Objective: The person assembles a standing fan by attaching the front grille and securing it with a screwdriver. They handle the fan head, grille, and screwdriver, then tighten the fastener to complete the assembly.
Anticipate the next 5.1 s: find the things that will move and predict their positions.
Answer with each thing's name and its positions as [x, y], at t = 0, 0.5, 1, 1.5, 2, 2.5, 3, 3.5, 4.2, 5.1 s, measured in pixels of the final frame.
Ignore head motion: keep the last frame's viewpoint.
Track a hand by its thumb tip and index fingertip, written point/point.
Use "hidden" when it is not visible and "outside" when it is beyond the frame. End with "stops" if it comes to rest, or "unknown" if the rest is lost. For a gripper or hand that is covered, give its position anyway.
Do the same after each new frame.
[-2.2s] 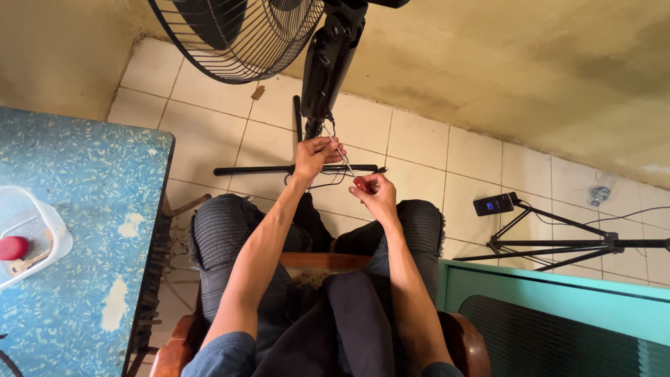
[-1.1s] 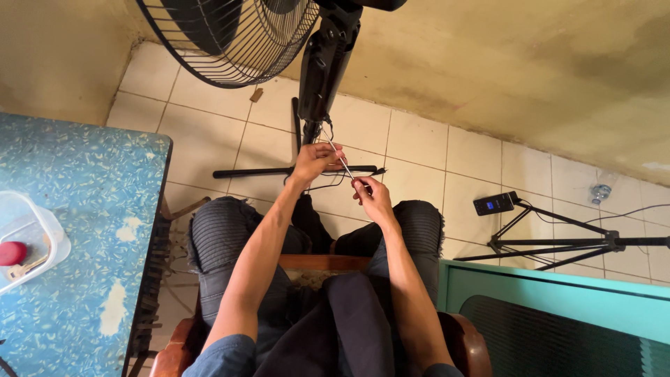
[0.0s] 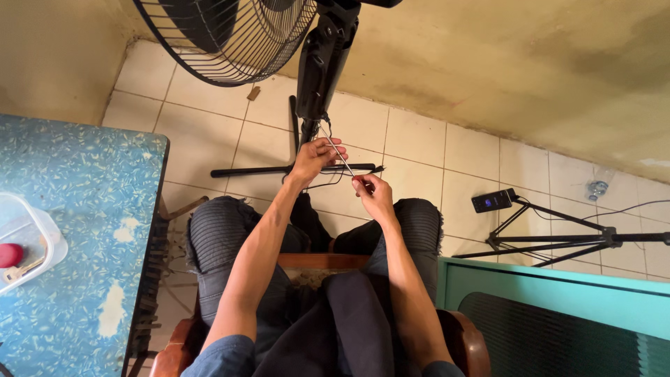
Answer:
left hand: [334, 151]/[339, 142] [339, 151]/[344, 151] [342, 162]/[347, 159] [342, 155]/[345, 157] [341, 152]/[343, 157] [339, 150]/[342, 151] stops
right hand: [353, 181]/[354, 180] [349, 182]/[356, 179] [352, 180]/[362, 176] [353, 184]/[366, 177] [354, 180]/[356, 179] [363, 172]/[361, 178] [349, 185]/[360, 177] [352, 179]/[362, 175] stops

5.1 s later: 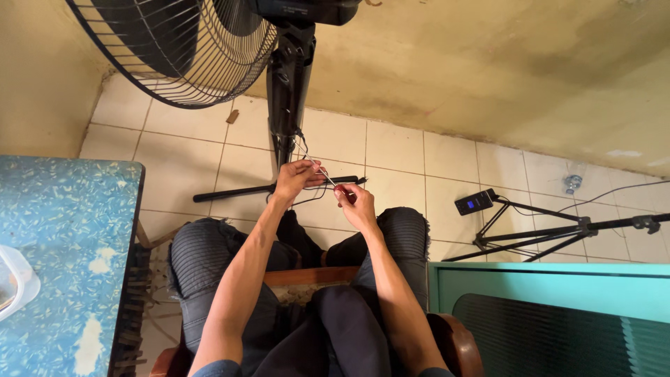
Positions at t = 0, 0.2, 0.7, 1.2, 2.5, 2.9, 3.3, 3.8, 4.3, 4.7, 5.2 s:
red-handled screwdriver: [330, 180] [330, 180] [331, 181] [331, 179] [329, 181] [325, 183] [323, 182] [320, 185] [322, 184] [321, 186] [272, 214]
left hand: [316, 165]/[320, 165] [317, 165]/[320, 165] [317, 165]/[320, 164] [316, 164]/[320, 164] [316, 167]/[317, 162] [315, 167]/[317, 162] [309, 169]/[312, 163] [304, 168]/[305, 163] [307, 164]/[305, 161] [309, 161]/[309, 163] [254, 200]/[262, 193]
right hand: [337, 191]/[336, 188] [337, 191]/[338, 188] [338, 190]/[338, 187] [338, 189]/[337, 187] [333, 195]/[339, 190] [329, 196]/[336, 189] [326, 199]/[335, 190] [324, 198]/[330, 190] [325, 196]/[329, 193] [324, 198]/[328, 197] [287, 233]/[286, 222]

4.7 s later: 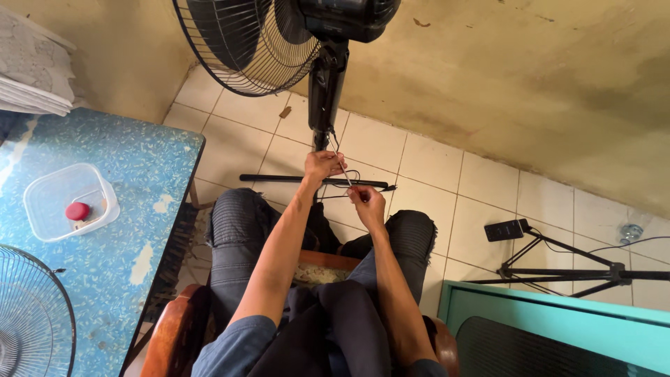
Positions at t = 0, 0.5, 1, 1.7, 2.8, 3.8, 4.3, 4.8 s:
red-handled screwdriver: [348, 179] [299, 193] [130, 234] [107, 245] [71, 248] stops
black standing fan: [328, 73] [328, 73] [328, 73] [328, 73] [328, 73] [328, 73] [312, 65] [313, 71]
left hand: [340, 156]/[340, 157] [287, 178]/[294, 173] [107, 245]/[104, 238] [140, 239]/[143, 247] [167, 251]/[157, 198] [318, 126]/[293, 79] [314, 118]/[309, 90] [315, 116]/[304, 88]
right hand: [348, 190]/[352, 190] [310, 213]/[310, 203] [160, 249]/[153, 233] [122, 250]/[114, 241] [141, 194]/[144, 152] [308, 120]/[339, 94] [285, 87]/[316, 89] [290, 101]/[312, 86]

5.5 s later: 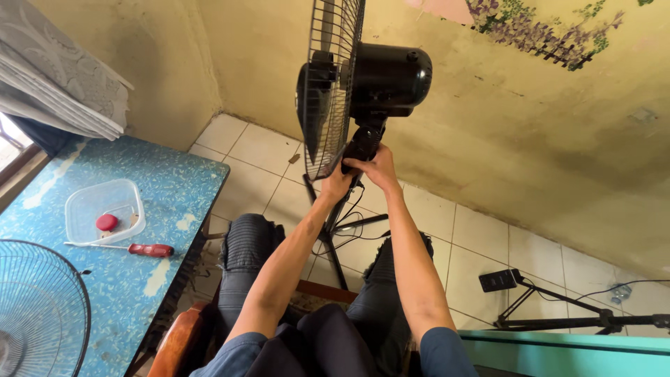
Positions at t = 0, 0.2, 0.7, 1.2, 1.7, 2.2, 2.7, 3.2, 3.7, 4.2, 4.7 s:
black standing fan: [366, 131] [371, 129] [371, 126] [366, 127] [369, 130] [361, 126] [357, 130] [355, 130] [352, 133] [377, 131] [375, 121]
left hand: [355, 169]/[347, 150] [360, 170]/[358, 160] [352, 164]/[352, 143] [352, 161]/[352, 147] [356, 170]/[358, 151] [340, 158]/[350, 151] [350, 179]/[348, 148] [340, 174]/[346, 144] [352, 162]/[352, 155] [355, 167]/[354, 163] [351, 160]/[347, 151]
right hand: [347, 160]/[356, 149] [354, 161]/[358, 150] [339, 153]/[371, 141] [343, 155]/[371, 147] [346, 159]/[374, 149] [363, 170]/[364, 156] [353, 175]/[365, 165] [352, 170]/[358, 160] [370, 153]/[366, 144] [370, 163]/[374, 152] [364, 156]/[366, 147]

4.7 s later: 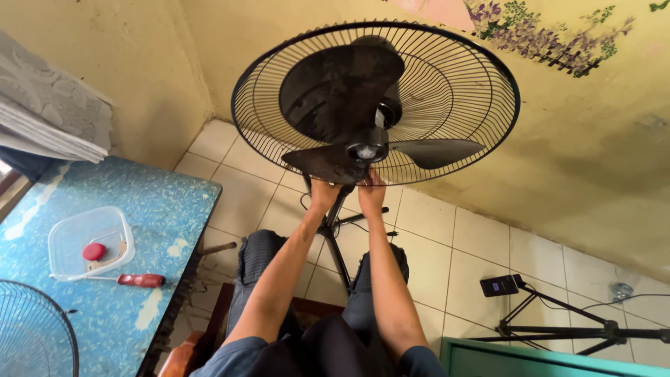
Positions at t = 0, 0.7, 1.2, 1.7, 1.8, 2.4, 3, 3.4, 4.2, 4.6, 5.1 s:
black standing fan: [368, 134] [389, 116] stops
round wire front grille: [26, 335] [26, 335] [26, 335] [26, 335] [26, 335] outside outside outside outside [61, 335] [270, 258]
left hand: [343, 180]/[339, 171] [208, 210]/[227, 184] [44, 371]/[21, 356] outside outside outside outside outside outside outside outside/[306, 335]
right hand: [357, 175]/[360, 166] [235, 211]/[228, 202] [56, 375]/[67, 358] outside outside/[40, 373] [69, 374]/[65, 362] outside outside outside outside/[144, 372] [432, 284]/[427, 267]

